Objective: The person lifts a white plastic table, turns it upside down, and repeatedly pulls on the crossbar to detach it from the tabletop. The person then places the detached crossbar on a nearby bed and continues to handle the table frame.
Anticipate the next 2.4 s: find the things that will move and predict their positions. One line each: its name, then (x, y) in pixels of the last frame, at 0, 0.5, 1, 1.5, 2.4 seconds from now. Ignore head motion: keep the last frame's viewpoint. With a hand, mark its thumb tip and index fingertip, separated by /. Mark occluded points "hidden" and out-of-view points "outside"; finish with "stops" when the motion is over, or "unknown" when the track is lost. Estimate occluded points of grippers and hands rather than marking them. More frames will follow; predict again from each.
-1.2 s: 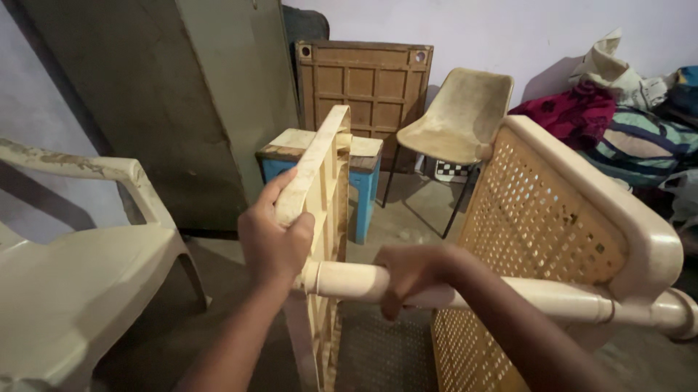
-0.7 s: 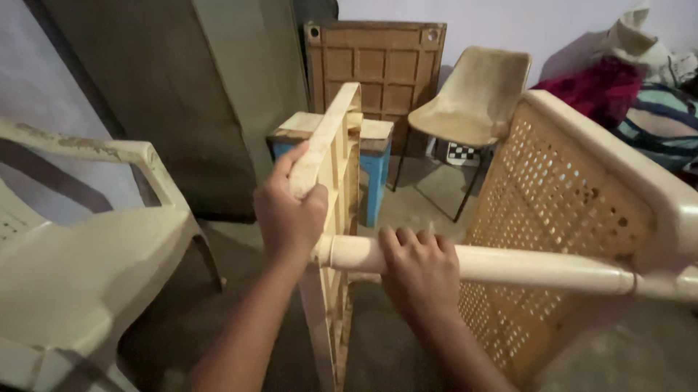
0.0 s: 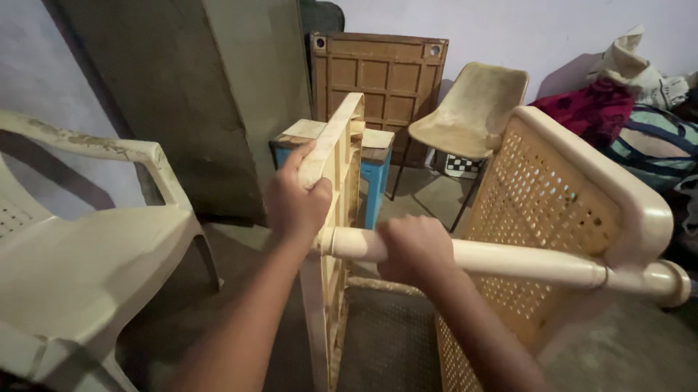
right hand: (389, 257)/(384, 248) (385, 282)/(381, 269) (383, 245)/(384, 232) (384, 249)/(383, 242) (381, 281)/(376, 266)

